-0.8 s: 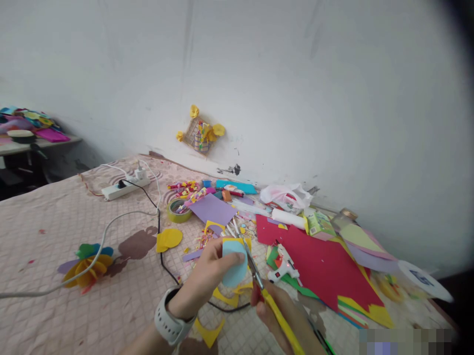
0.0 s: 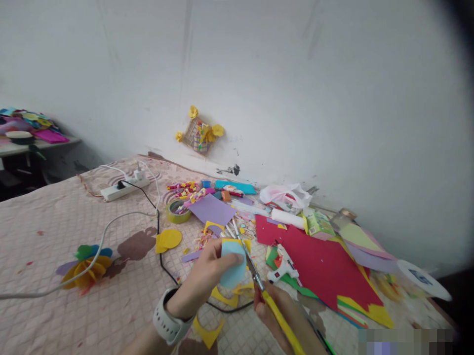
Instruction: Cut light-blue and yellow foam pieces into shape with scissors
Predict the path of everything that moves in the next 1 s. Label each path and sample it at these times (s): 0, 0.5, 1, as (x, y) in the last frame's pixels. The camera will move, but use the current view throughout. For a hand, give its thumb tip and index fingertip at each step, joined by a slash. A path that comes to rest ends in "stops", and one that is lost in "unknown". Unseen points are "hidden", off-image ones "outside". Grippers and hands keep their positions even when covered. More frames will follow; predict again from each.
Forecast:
red and yellow handled scissors: (261, 286) (262, 288) (298, 295)
right hand: (255, 304)/(256, 312) (254, 305)/(252, 307) (279, 297)/(278, 304)

